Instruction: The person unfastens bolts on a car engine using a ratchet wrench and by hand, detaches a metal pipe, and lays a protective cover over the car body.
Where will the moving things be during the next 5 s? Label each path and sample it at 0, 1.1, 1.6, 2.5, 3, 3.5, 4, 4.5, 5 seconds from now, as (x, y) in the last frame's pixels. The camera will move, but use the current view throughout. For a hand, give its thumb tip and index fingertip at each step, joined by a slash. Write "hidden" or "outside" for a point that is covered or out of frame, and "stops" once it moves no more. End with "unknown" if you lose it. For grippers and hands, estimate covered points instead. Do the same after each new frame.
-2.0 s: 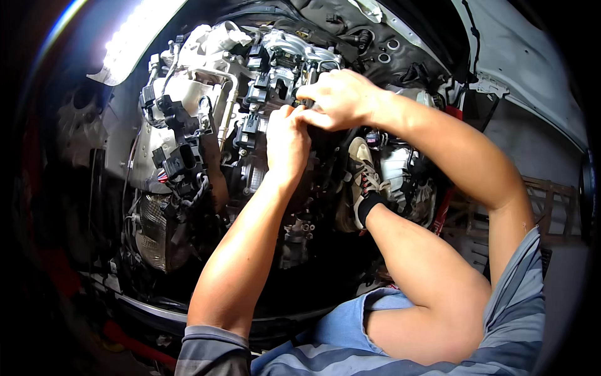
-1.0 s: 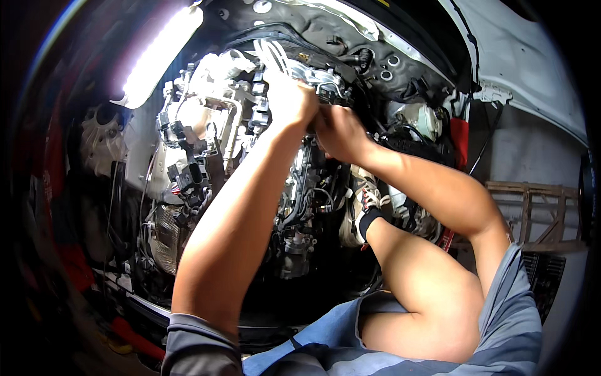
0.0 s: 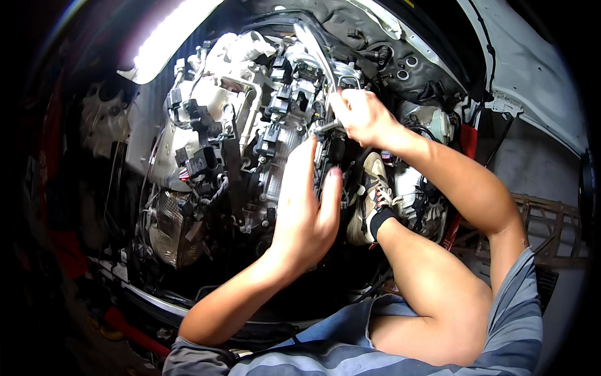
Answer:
chrome ratchet wrench: (324, 68) (342, 124) (388, 142) (335, 118) (349, 68) (385, 150) (343, 126) (360, 79) (335, 115)
left hand: (335, 175)/(317, 144) (312, 94)/(340, 124) (329, 118)/(330, 113) (328, 127)/(326, 121) (328, 130)/(325, 120) (323, 131)/(316, 121) (330, 134)/(322, 123) (329, 131)/(323, 126) (334, 134)/(322, 127)
right hand: (331, 96)/(339, 112) (349, 140)/(347, 113) (344, 126)/(347, 125) (340, 122)/(339, 116) (342, 117)/(336, 113) (340, 131)/(341, 137) (339, 130)/(342, 122) (336, 132)/(341, 118) (319, 125)/(333, 111)

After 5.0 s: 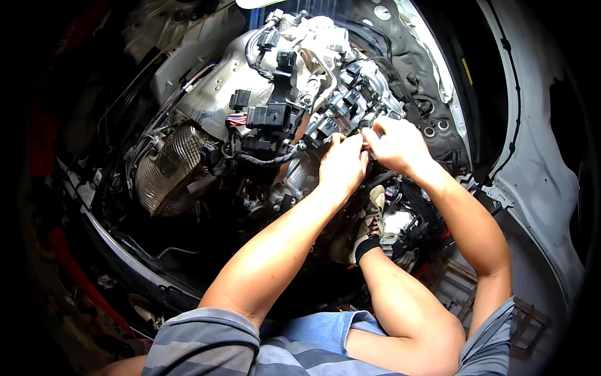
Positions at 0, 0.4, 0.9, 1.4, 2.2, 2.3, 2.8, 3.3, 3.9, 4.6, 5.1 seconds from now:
chrome ratchet wrench: (377, 141) (414, 114) (414, 114) (405, 107) (391, 201) (415, 173) (409, 176) (403, 182) (407, 114) (397, 198) (392, 199)
left hand: (366, 156)/(358, 145) (368, 156)/(362, 143) (368, 158)/(360, 146) (369, 155)/(363, 146) (364, 156)/(357, 144) (366, 155)/(359, 144) (366, 156)/(356, 144) (362, 158)/(356, 144) (361, 155)/(355, 144) (363, 158)/(341, 130) (367, 159)/(343, 133)
right hand: (365, 143)/(380, 138) (374, 150)/(382, 144) (388, 149)/(386, 145) (373, 151)/(388, 147) (366, 127)/(370, 155) (359, 138)/(375, 147) (359, 130)/(373, 146) (361, 125)/(368, 142) (368, 149)/(380, 147) (368, 135)/(372, 158) (371, 133)/(370, 157)

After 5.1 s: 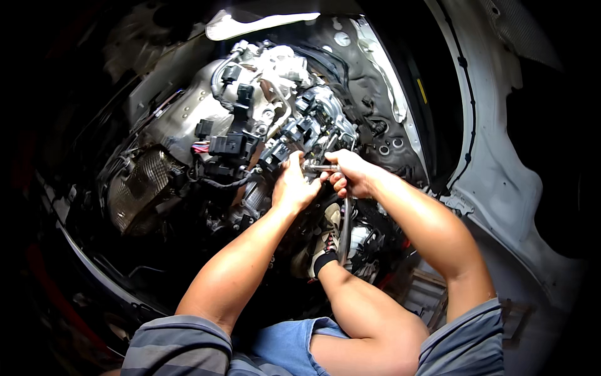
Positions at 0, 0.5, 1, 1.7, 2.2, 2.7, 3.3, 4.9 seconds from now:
chrome ratchet wrench: (347, 214) (347, 212) (325, 164) (327, 165) (297, 166) (338, 171) (306, 205) (359, 126)
left hand: (321, 179)/(300, 155) (319, 181)/(303, 163) (322, 181)/(309, 163) (317, 183)/(305, 161) (306, 175)/(276, 143) (366, 173)/(363, 167) (288, 266)/(296, 247) (339, 151)/(333, 167)
right hand: (326, 154)/(325, 177) (325, 156)/(328, 177) (319, 142)/(330, 151) (319, 143)/(328, 158) (334, 152)/(323, 163) (361, 195)/(364, 199) (324, 191)/(318, 176) (343, 160)/(342, 150)

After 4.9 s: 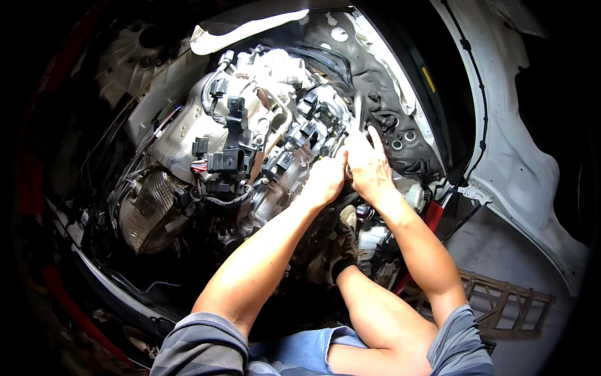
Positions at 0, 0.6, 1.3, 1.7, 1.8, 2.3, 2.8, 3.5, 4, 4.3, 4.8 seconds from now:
chrome ratchet wrench: (360, 124) (364, 138) (350, 221) (324, 167) (328, 166) (333, 169) (322, 172) (359, 135) (367, 156) (365, 169) (324, 228)
left hand: (342, 153)/(339, 170) (326, 161)/(324, 165) (316, 177)/(320, 169) (324, 169)/(320, 166) (323, 170)/(320, 168) (318, 181)/(304, 160) (321, 184)/(296, 163) (318, 193)/(297, 173) (304, 241)/(295, 218) (308, 243)/(297, 217) (345, 274)/(325, 241)
right hand: (347, 162)/(344, 152) (331, 167)/(335, 159) (325, 178)/(327, 177) (328, 171)/(330, 166) (328, 172)/(329, 167) (316, 179)/(329, 176) (323, 167)/(336, 172) (324, 169)/(338, 169) (330, 202)/(343, 196) (321, 215)/(335, 209) (307, 212)/(310, 203)

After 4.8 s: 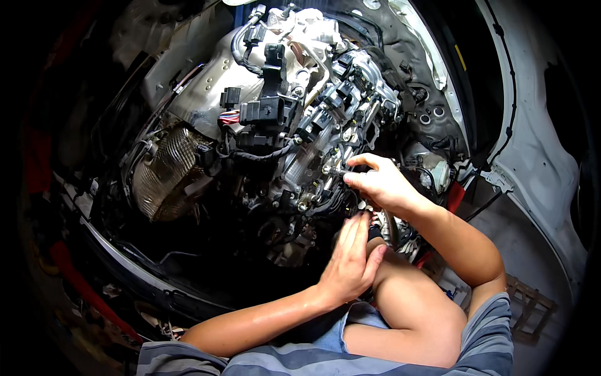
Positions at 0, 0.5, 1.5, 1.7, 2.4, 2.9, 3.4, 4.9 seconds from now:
chrome ratchet wrench: (362, 196) (327, 219) (372, 178) (367, 181) (361, 171) (388, 205) (390, 212) (382, 114)
left hand: (380, 246)/(362, 209) (320, 243)/(314, 201) (343, 174)/(350, 158) (340, 184)/(345, 170) (336, 178)/(345, 164) (339, 174)/(343, 164) (339, 174)/(343, 160) (340, 171)/(341, 164)
right hand: (345, 176)/(347, 168) (359, 152)/(346, 175) (360, 190)/(372, 170) (348, 190)/(363, 178) (364, 182)/(363, 178) (357, 183)/(358, 186) (360, 183)/(362, 188) (349, 179)/(363, 169)

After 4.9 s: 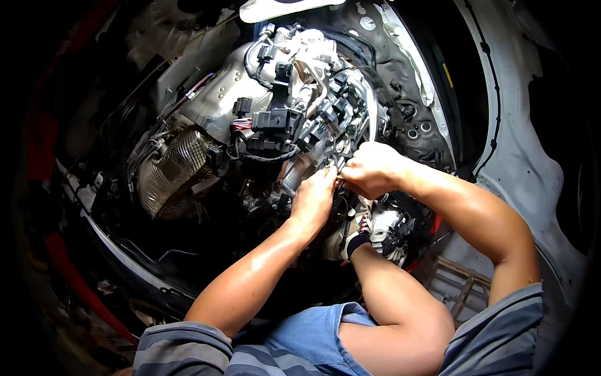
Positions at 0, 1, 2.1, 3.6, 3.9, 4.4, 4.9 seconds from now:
chrome ratchet wrench: (372, 130) (382, 140) (374, 216) (380, 196) (354, 210) (356, 220) (378, 187)
left hand: (333, 180)/(334, 175) (326, 231)/(306, 195) (317, 226)/(318, 201) (315, 267)/(315, 252) (303, 249)/(301, 221) (304, 247)/(297, 233) (304, 249)/(298, 230)
right hand: (341, 187)/(354, 178) (341, 183)/(351, 178) (335, 185)/(343, 192) (332, 226)/(338, 223) (344, 216)/(346, 214) (347, 223)/(349, 221) (327, 227)/(333, 224)

